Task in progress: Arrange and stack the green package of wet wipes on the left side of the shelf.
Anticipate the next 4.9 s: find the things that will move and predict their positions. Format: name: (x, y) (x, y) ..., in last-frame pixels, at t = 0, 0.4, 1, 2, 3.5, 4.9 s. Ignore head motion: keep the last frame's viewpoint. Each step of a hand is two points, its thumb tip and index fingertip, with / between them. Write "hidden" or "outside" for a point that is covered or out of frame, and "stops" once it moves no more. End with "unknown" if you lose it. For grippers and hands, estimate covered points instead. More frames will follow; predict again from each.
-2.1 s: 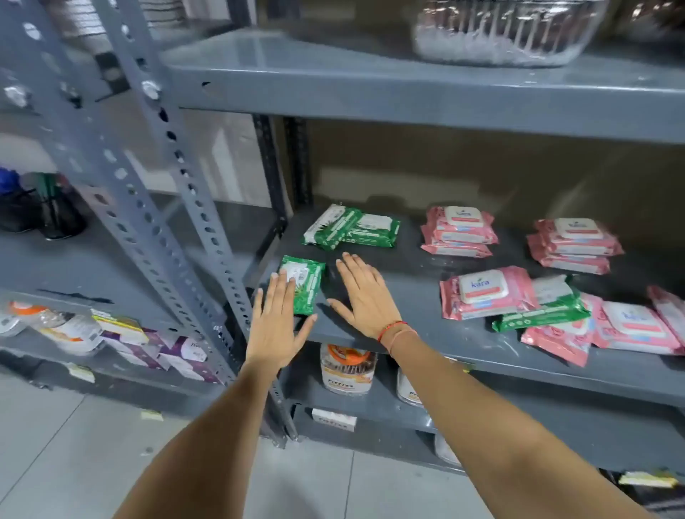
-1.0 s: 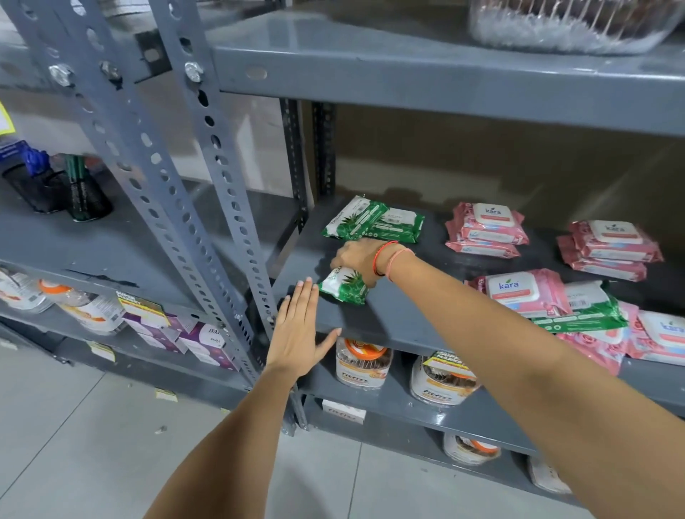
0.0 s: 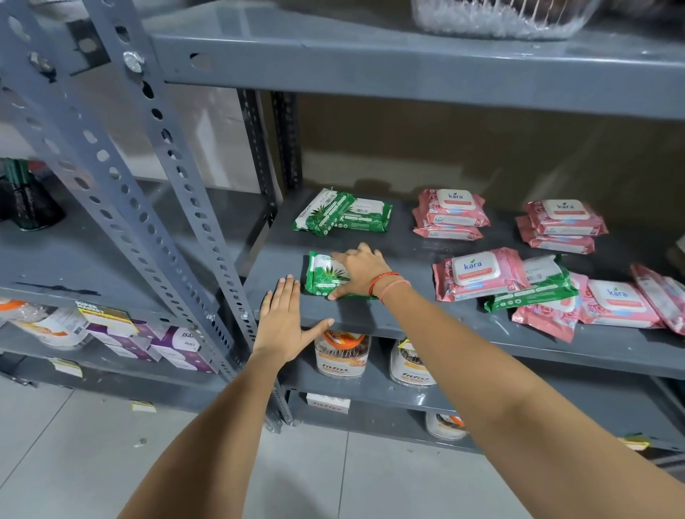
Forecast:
green wet wipes pack: (537, 285) (537, 285) (537, 285) (526, 289) (342, 255) (339, 264)
left hand: (330, 319)/(293, 280) (330, 319)/(292, 281) (329, 321)/(292, 283) (338, 326)/(300, 294) stops
right hand: (327, 297)/(333, 251) (328, 289)/(329, 257) (366, 280)/(371, 263) (531, 311)/(532, 260) (331, 270)/(372, 247) (336, 290)/(336, 249)

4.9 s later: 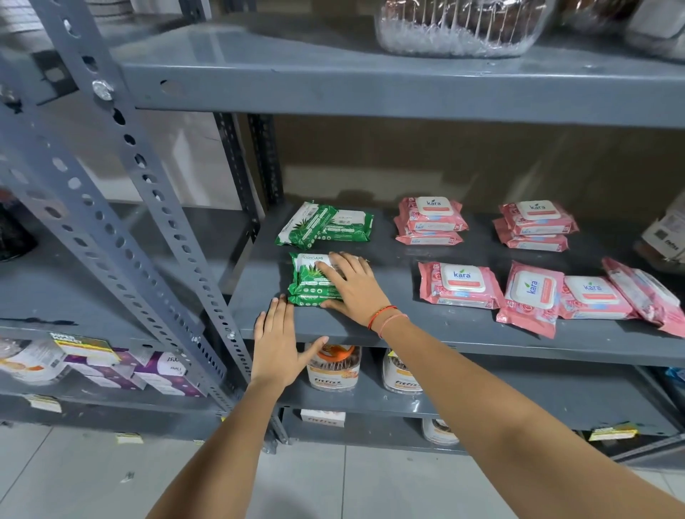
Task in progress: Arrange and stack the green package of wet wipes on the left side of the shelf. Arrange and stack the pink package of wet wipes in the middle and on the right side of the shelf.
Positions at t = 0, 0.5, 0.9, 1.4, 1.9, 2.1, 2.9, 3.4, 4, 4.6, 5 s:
pink wet wipes pack: (460, 285) (460, 285) (454, 283) (446, 288) (430, 301) stops
pink wet wipes pack: (531, 297) (531, 297) (531, 297) (531, 297) (531, 297) (533, 299) (454, 277) stops
left hand: (325, 336)/(286, 307) (356, 370)/(325, 330) (408, 345)/(392, 305) (413, 342)/(391, 303) (417, 343)/(393, 302) (418, 344)/(392, 302) (414, 341)/(390, 304) (415, 341)/(390, 303) (413, 341)/(390, 305) (413, 341)/(390, 303) (471, 369)/(469, 337)
right hand: (323, 302)/(320, 262) (350, 287)/(358, 246) (440, 307)/(445, 255) (442, 314)/(443, 264) (507, 314)/(502, 256) (522, 329)/(512, 264) (447, 300)/(447, 247) (457, 296)/(447, 256) (435, 279)/(466, 257) (435, 279)/(454, 256) (489, 269)/(509, 246)

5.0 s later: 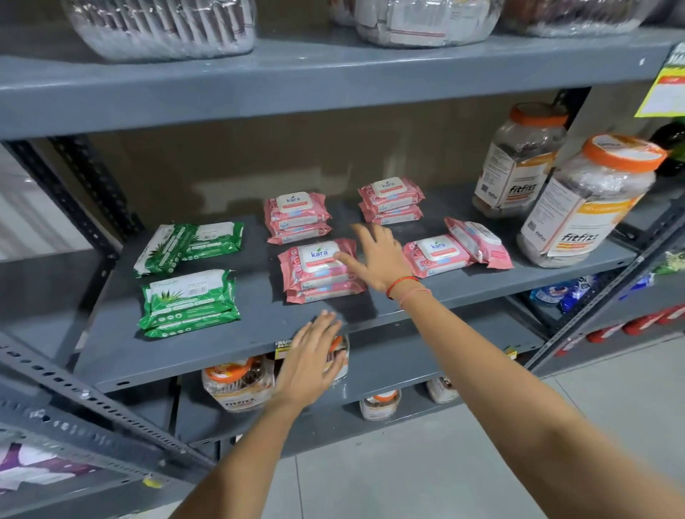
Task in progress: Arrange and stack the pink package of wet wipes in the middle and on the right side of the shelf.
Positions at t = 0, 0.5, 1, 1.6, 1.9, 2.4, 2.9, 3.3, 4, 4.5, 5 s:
pink wet wipes pack: (478, 242) (478, 242) (478, 242) (475, 240) (436, 236) (434, 241) (428, 247) (427, 248) (428, 245) (438, 241) (438, 241)
left hand: (344, 349)/(339, 319) (397, 318)/(392, 287) (388, 321)/(386, 297) (392, 315)/(390, 289) (392, 316)/(389, 291) (389, 319)/(386, 294) (390, 317)/(388, 292) (390, 317)/(388, 291) (391, 314)/(390, 287) (346, 314)/(339, 290) (305, 294)/(295, 259)
right hand: (339, 252)/(356, 227) (430, 280)/(432, 235) (427, 272)/(429, 236) (463, 236)/(492, 228) (432, 249)/(448, 228) (427, 250)/(437, 225) (441, 261)/(419, 231) (419, 282)/(417, 229) (414, 273)/(421, 226) (366, 279)/(379, 227) (331, 287)/(328, 244)

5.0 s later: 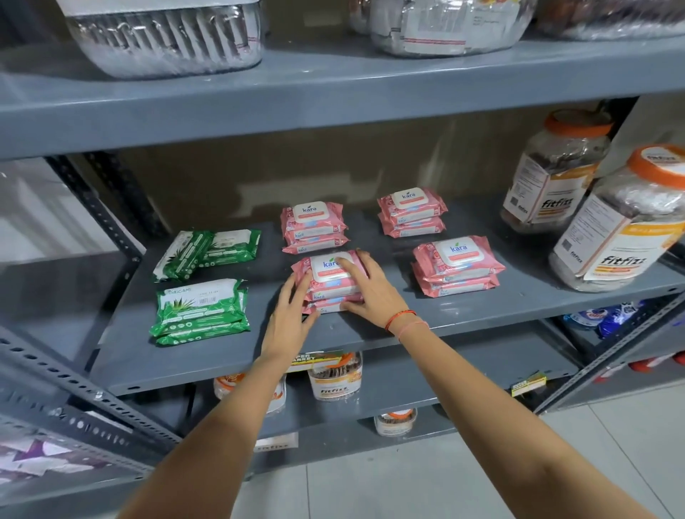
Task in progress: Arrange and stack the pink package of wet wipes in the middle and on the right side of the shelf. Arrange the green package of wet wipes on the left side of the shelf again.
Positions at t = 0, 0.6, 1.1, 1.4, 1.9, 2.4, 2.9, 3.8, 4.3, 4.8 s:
green wet wipes pack: (183, 255) (183, 255) (183, 255) (183, 255) (178, 259) (182, 260) (217, 243) (215, 241) (220, 241) (210, 241)
left hand: (316, 308)/(307, 272) (220, 328)/(202, 294) (191, 337)/(179, 299) (182, 346)/(138, 318) (178, 351)/(159, 342) stops
right hand: (343, 302)/(341, 258) (243, 321)/(244, 266) (221, 336)/(209, 280) (190, 292)/(201, 239) (195, 270)/(157, 238) (195, 256)/(156, 255) (226, 260)/(195, 224) (195, 253)/(211, 225) (206, 264)/(199, 232) (190, 252)/(194, 221)

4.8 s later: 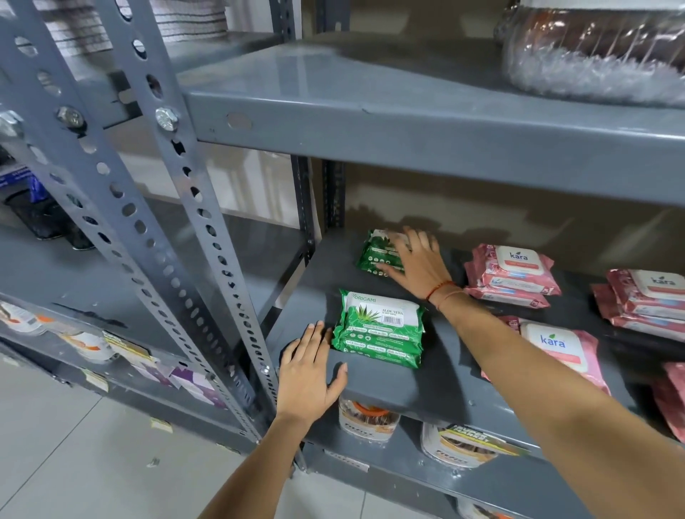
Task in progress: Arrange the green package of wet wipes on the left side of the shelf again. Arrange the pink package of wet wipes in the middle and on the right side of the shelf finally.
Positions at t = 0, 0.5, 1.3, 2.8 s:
left hand: (340, 362)/(324, 341) (338, 361)/(322, 339) (423, 405)/(409, 357) (621, 494)/(610, 435)
right hand: (379, 261)/(391, 230) (351, 344)/(372, 312) (449, 352)/(478, 315) outside

